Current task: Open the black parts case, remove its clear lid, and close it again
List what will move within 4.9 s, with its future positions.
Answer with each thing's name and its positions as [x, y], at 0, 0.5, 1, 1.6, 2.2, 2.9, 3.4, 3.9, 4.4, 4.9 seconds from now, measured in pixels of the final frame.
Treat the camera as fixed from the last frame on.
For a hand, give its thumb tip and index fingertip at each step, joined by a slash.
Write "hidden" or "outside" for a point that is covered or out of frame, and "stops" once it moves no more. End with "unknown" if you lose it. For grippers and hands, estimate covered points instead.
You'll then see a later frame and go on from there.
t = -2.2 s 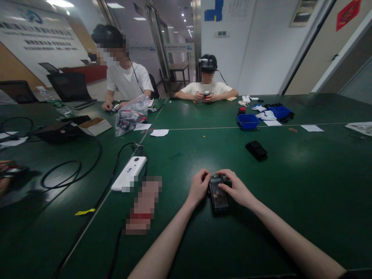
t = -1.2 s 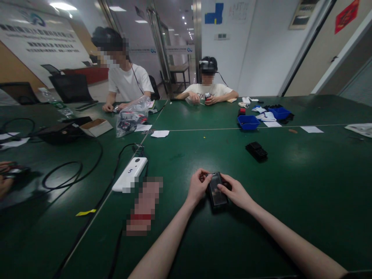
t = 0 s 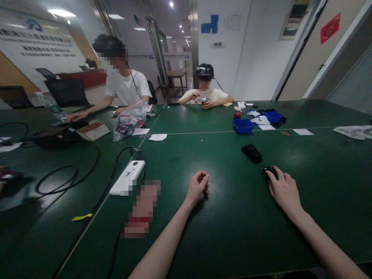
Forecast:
black parts case: [252, 153] [252, 153] [247, 151] [232, 161] [210, 187] [214, 192] stops
clear plastic lid: hidden hidden hidden [252, 157] [252, 157] [252, 157] [237, 161] [224, 172] [226, 177] [222, 179]
right hand: [269, 181]/[266, 170] [257, 170]/[259, 160] [247, 157]/[252, 147] [233, 163]/[235, 156] [216, 181]/[213, 185] [238, 166]/[236, 162] [233, 171]/[235, 165] [224, 177]/[223, 169] [228, 178]/[223, 168] [221, 176]/[223, 164]

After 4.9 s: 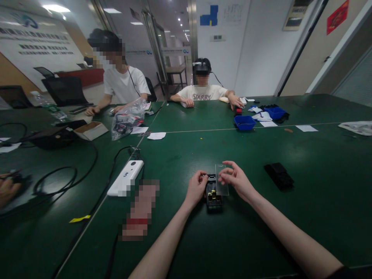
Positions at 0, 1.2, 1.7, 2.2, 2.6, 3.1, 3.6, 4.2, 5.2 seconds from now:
black parts case: [279, 176] [279, 176] [279, 176] [279, 176] [279, 176] [279, 176] [279, 176] [279, 176] [213, 189]
black parts case: [214, 195] [215, 194] [215, 194] [215, 193] [214, 188] [215, 183] [247, 152] [252, 150] [256, 153]
clear plastic lid: [222, 179] [214, 188] [214, 190] [215, 189] [213, 185] [214, 182] hidden hidden hidden
right hand: [221, 175]/[223, 163] [215, 183]/[211, 172] [216, 184]/[211, 174] [215, 183]/[213, 170] [214, 180]/[210, 174] [215, 180]/[214, 165] [249, 155]/[240, 149] [251, 159]/[251, 147] [219, 172]/[213, 173]

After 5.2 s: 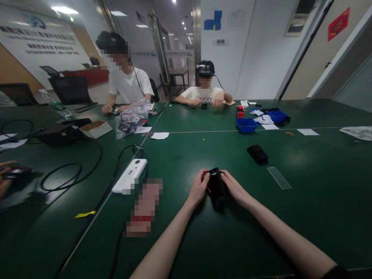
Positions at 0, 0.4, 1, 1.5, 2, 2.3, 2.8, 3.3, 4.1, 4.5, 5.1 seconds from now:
black parts case: [216, 188] [218, 195] stops
clear plastic lid: [280, 177] [280, 177] [251, 182] [227, 186] [232, 179] [222, 184] [220, 188] [219, 189] [218, 192] stops
right hand: [221, 173]/[215, 174] [227, 175]/[224, 174] [263, 171]/[268, 171] [226, 184]/[221, 174] [232, 169]/[230, 163] [221, 181]/[222, 168] [218, 185]/[219, 171] [217, 187]/[217, 172] [219, 187]/[216, 175] stops

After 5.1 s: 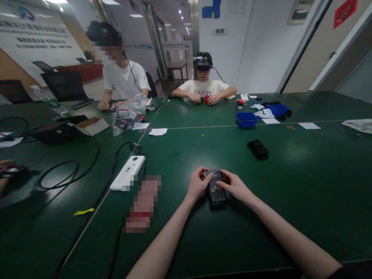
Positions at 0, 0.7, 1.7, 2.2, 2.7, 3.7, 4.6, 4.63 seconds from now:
black parts case: [217, 190] [239, 163] [283, 173] stops
black parts case: [257, 150] [257, 150] [257, 150] [253, 146] [231, 162] [214, 193] stops
clear plastic lid: hidden hidden hidden hidden [257, 151] [257, 151] [219, 166] [219, 166]
right hand: [216, 183]/[213, 171] [239, 167]/[236, 150] [263, 162]/[266, 151] [253, 148]/[257, 139] [230, 162]/[231, 151] [218, 178]/[212, 178] [220, 177]/[218, 177] [221, 177]/[218, 176]

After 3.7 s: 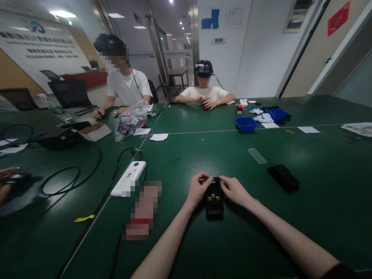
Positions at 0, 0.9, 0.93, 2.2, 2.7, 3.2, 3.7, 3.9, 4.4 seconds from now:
clear plastic lid: [257, 156] [219, 171] [219, 171] [227, 174] [216, 187] [216, 189] stops
right hand: [218, 183]/[213, 183] [221, 183]/[219, 182] [221, 183]/[219, 181] [229, 171]/[226, 158] [215, 188]/[216, 171] [214, 191]/[216, 174] [217, 191]/[215, 176] stops

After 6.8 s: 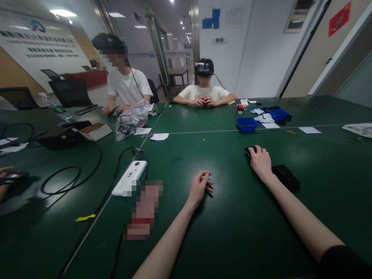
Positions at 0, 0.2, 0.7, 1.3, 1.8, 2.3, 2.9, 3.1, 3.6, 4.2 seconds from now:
black parts case: [287, 177] [287, 177] [287, 177] [273, 168] [221, 184] [216, 196] [219, 200] stops
clear plastic lid: hidden hidden hidden hidden [283, 179] [283, 179] [283, 179] [283, 179] [280, 185] [266, 183]
left hand: [209, 174]/[211, 175] [209, 173]/[211, 176] [210, 174]/[212, 177] [211, 175]/[212, 178] [213, 177]/[212, 171] [213, 176]/[214, 180] [215, 179]/[214, 182] stops
right hand: [253, 155]/[249, 149] [252, 156]/[248, 149] [256, 164]/[259, 152] [269, 168]/[274, 158] [221, 177]/[218, 171] [221, 183]/[214, 179] [227, 181]/[224, 179] [245, 171]/[249, 170] [255, 172]/[255, 169] [248, 187]/[241, 173]

